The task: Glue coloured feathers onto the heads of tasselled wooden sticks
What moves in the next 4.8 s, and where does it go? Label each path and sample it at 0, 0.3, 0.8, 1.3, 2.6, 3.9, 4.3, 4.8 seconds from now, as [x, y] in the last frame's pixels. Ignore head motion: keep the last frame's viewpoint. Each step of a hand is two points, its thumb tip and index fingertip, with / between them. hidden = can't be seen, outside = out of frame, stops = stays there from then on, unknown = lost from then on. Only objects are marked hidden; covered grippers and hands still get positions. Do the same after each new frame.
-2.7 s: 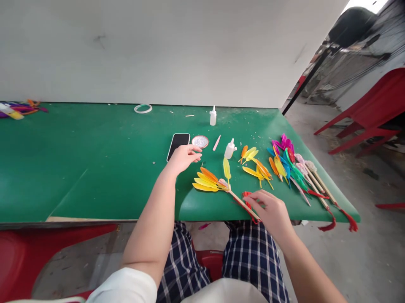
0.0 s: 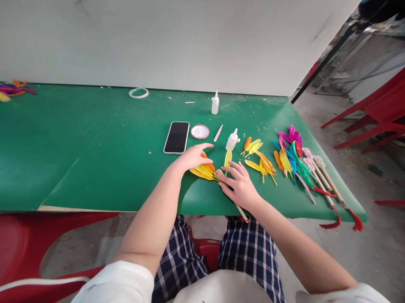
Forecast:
orange feather: [267, 162] [267, 162] [267, 162] [267, 162] [277, 163] [292, 175] [266, 173] [259, 174]
yellow feather: [253, 165] [253, 165] [253, 165] [253, 165] [266, 159] [289, 161] [261, 170] [253, 175]
left hand: [213, 161]/[214, 146] [213, 161]/[214, 147] [207, 156]/[208, 142] [203, 149]/[202, 138] [202, 146]/[203, 139] stops
right hand: [223, 182]/[217, 176] [224, 181]/[217, 177] [224, 182]/[217, 176] [226, 182]/[217, 176] [269, 165]/[270, 158] [288, 167]/[291, 162] [270, 166]/[267, 164] [273, 176]/[273, 179]

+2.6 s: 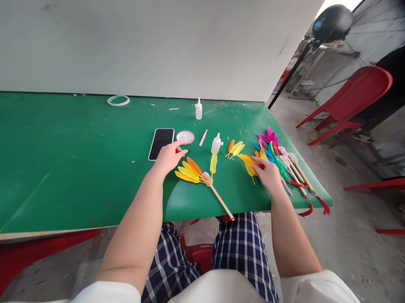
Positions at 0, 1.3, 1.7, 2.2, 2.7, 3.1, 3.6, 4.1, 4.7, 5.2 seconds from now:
white glue bottle: [216, 145] [216, 145] [216, 145] [216, 145] [216, 145] [216, 145] [216, 143] [224, 137] [233, 136] [234, 140]
golden yellow feather: [250, 170] [250, 170] [248, 168] [247, 167] [248, 158] [198, 141] [197, 145] [212, 165] [208, 162] [208, 163]
orange feather: [257, 162] [268, 172] [246, 172] [240, 173] stops
yellow feather: [247, 159] [266, 159] [243, 169] [236, 175] stops
left hand: [187, 151]/[188, 145] [189, 150]/[190, 144] [189, 151]/[191, 144] [189, 151]/[191, 144] [197, 149]/[198, 143] [209, 145]/[211, 147] [200, 146]/[203, 141] [208, 160]/[217, 148] [201, 161]/[210, 142] [200, 163]/[212, 141]
right hand: [251, 164]/[251, 158] [266, 165]/[269, 160] [250, 165]/[249, 163] [255, 174]/[255, 177] [248, 172]/[250, 164] [214, 151]/[221, 147] [213, 149]/[214, 143] [229, 133]/[227, 132] [226, 134]/[231, 134] [225, 136]/[229, 136]

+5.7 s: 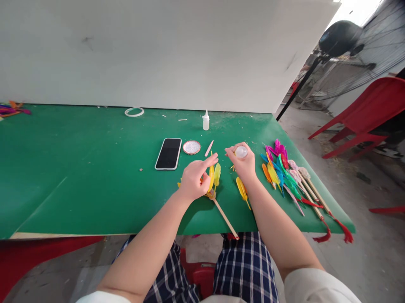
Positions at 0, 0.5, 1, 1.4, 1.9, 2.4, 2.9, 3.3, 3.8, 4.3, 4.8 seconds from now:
white glue bottle: [240, 152] [230, 153] [226, 154] [226, 151] [229, 154] [240, 152] [239, 156] [234, 158] [232, 158] [237, 156] [239, 155]
left hand: [204, 174]/[218, 155] [204, 174]/[218, 156] [204, 173]/[217, 155] [204, 173]/[217, 155] [204, 173]/[217, 156] [204, 173]/[217, 156] [204, 172]/[217, 157] [205, 172]/[217, 157] [205, 172]/[217, 157] [205, 172]/[218, 158] [209, 179]/[225, 170]
right hand: [227, 149]/[234, 151] [230, 156]/[227, 141] [222, 156]/[222, 144] [220, 157]/[223, 146] [224, 156]/[225, 150] [229, 150]/[236, 147] [256, 139]/[233, 143] [255, 140]/[227, 145] [250, 143]/[222, 152] [257, 138]/[234, 146] [257, 138]/[236, 143]

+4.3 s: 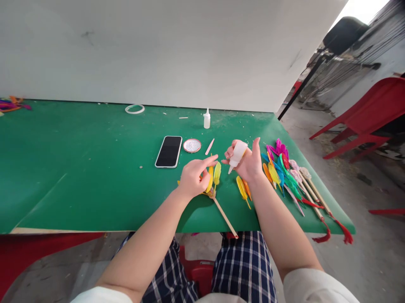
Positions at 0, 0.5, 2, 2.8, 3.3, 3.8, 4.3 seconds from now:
white glue bottle: [237, 155] [239, 154] [247, 152] [245, 152] stops
golden yellow feather: [211, 176] [216, 178] [226, 186] stops
left hand: [205, 171]/[218, 157] [209, 178]/[225, 168] [223, 188]/[238, 179] [223, 186]/[237, 178] stops
right hand: [259, 137]/[235, 145] [258, 137]/[237, 142] [264, 140]/[247, 149] [260, 140]/[243, 150] stops

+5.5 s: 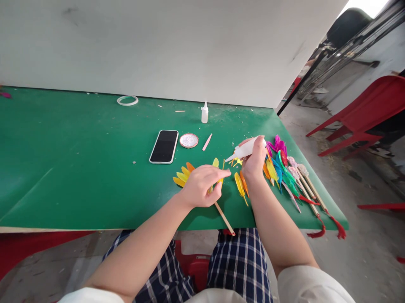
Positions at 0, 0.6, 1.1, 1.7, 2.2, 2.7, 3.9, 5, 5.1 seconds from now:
golden yellow feather: [221, 180] [221, 180] [222, 181] [222, 181] [222, 182] [222, 182] [222, 184] [214, 177] [214, 177]
left hand: [219, 184]/[234, 175] [220, 183]/[233, 175] [220, 183]/[233, 177] [220, 184]/[233, 179] [221, 184]/[232, 178] [220, 184]/[232, 179] [219, 185]/[233, 181] [213, 177]/[222, 175] [213, 177]/[221, 174]
right hand: [263, 136]/[243, 145] [260, 137]/[242, 146] [259, 136]/[241, 146] [263, 137]/[244, 145] [256, 138]/[241, 147] [258, 138]/[242, 147] [257, 136]/[244, 143] [251, 141]/[239, 145] [250, 141]/[239, 145]

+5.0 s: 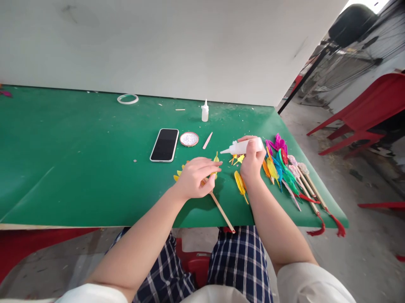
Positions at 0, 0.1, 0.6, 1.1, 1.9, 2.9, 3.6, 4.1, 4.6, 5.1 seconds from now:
white glue bottle: [240, 147] [241, 147] [236, 151] [236, 151] [238, 141] [227, 143] [230, 147] stops
golden yellow feather: [215, 175] [215, 176] [214, 181] [214, 176] [209, 178] [205, 151] [210, 162] [212, 165] stops
left hand: [214, 176]/[222, 173] [214, 175]/[222, 173] [213, 175]/[222, 172] [215, 177]/[221, 176] [206, 172]/[220, 169] [211, 154]/[210, 157] [212, 162]/[212, 151] [212, 163]/[214, 146] [212, 164]/[214, 147] [212, 165]/[216, 149]
right hand: [251, 139]/[240, 143] [251, 140]/[239, 143] [241, 145]/[233, 146] [240, 145]/[232, 147] [239, 135]/[239, 138] [223, 149]/[228, 138] [221, 151]/[229, 137] [217, 189]/[216, 176] [212, 196]/[210, 184] [212, 195]/[209, 185]

